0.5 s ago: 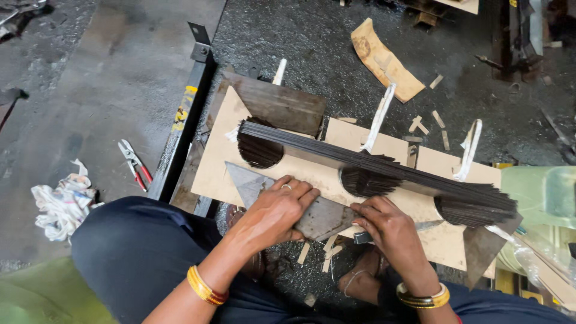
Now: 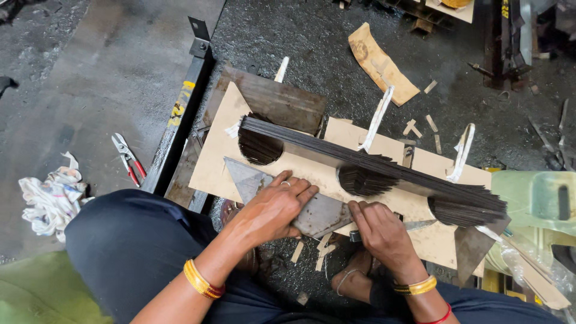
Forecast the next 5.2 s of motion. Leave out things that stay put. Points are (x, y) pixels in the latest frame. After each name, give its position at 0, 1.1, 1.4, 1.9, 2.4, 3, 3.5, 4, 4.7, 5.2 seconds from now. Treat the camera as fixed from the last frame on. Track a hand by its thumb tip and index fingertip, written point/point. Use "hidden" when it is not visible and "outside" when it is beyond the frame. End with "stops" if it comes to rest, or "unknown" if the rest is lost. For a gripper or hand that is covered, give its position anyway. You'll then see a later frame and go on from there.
dark trapezoidal steel lamination sheet: (304, 208) (323, 196) (413, 141) (389, 132) (377, 139) (338, 138) (316, 148) stops
left hand: (294, 236)/(315, 186) (304, 233)/(349, 177) (326, 190)/(322, 148) (302, 188)/(318, 157) (306, 191)/(319, 158) (308, 188)/(318, 158) (311, 187)/(319, 158) (282, 153)/(289, 135) (274, 145)/(281, 131) (272, 136)/(280, 126)
right hand: (361, 220)/(353, 197) (342, 234)/(343, 226) (408, 195)/(408, 187) (392, 173)/(402, 173) (390, 175)/(397, 174) (387, 170)/(390, 164) (374, 171)/(365, 163) (370, 170)/(369, 166) (380, 171)/(365, 162) (371, 170)/(365, 163)

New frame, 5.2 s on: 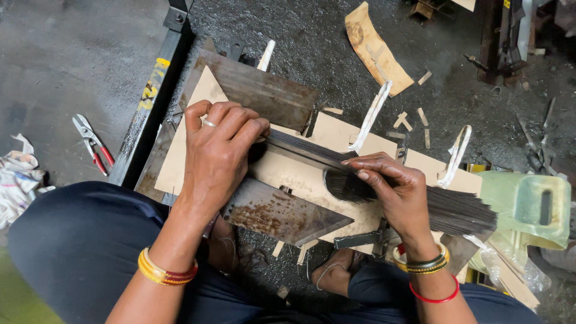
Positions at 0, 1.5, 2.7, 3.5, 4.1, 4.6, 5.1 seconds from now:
rust-spotted trapezoidal steel lamination sheet: (277, 213) (277, 213) (286, 218) (294, 222) (293, 210) (305, 144) (298, 114)
knife with dark taped handle: (370, 238) (370, 238) (370, 238) (370, 238) (367, 243) (489, 243) (459, 214)
left hand: (251, 135)/(262, 124) (243, 137)/(251, 135) (273, 246)/(308, 190) (276, 244)/(303, 187) (279, 217)/(304, 200) (262, 163)/(256, 148) (264, 160)/(256, 145)
right hand: (361, 174)/(355, 165) (345, 173)/(342, 165) (336, 229)/(336, 206) (351, 231)/(339, 207) (377, 253)/(363, 226) (464, 245)/(480, 236) (422, 214)/(430, 199)

